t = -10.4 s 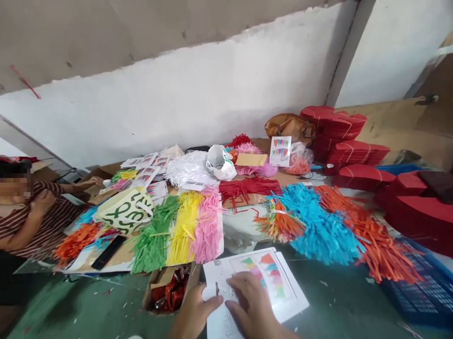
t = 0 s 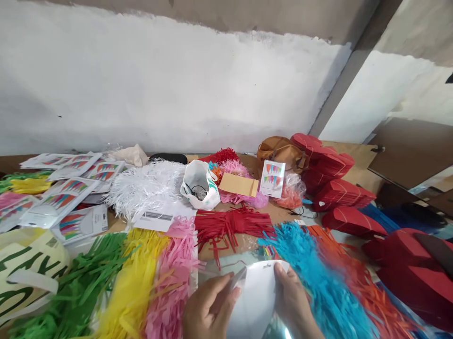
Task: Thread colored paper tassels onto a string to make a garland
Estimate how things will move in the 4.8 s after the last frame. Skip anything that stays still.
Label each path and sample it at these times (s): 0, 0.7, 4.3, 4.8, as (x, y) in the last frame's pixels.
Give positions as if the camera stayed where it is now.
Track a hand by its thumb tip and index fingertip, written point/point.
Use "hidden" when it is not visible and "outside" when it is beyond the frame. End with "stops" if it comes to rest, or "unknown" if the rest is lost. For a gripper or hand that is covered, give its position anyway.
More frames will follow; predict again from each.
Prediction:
white garland package with printed card: (255, 299) (242, 296) hidden hidden
tan cardboard piece: (239, 185) (239, 185) (267, 317) (265, 326)
left hand: (238, 292)/(232, 278) (220, 272)/(220, 275) unknown
right hand: (275, 261)/(270, 266) (268, 269)/(264, 273) (272, 305)/(259, 299) (277, 327)/(264, 316)

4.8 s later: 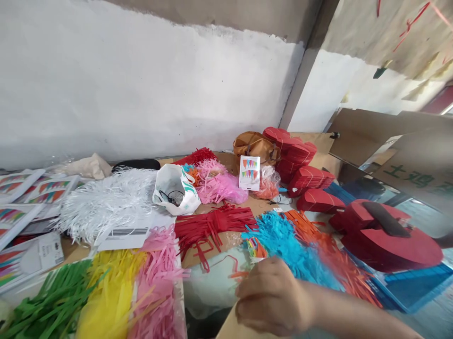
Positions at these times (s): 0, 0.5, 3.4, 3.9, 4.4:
white garland package with printed card: hidden (218, 289) (195, 263) (187, 270) (201, 263)
tan cardboard piece: (237, 328) (217, 321) (221, 197) stops
multicolored tassel bundle: (256, 250) (256, 250) (256, 250) (256, 250) (247, 286)
right hand: (248, 325)/(236, 318) (286, 231)/(288, 233) (215, 281)/(212, 268) (261, 264)/(259, 246) (237, 316)/(232, 290)

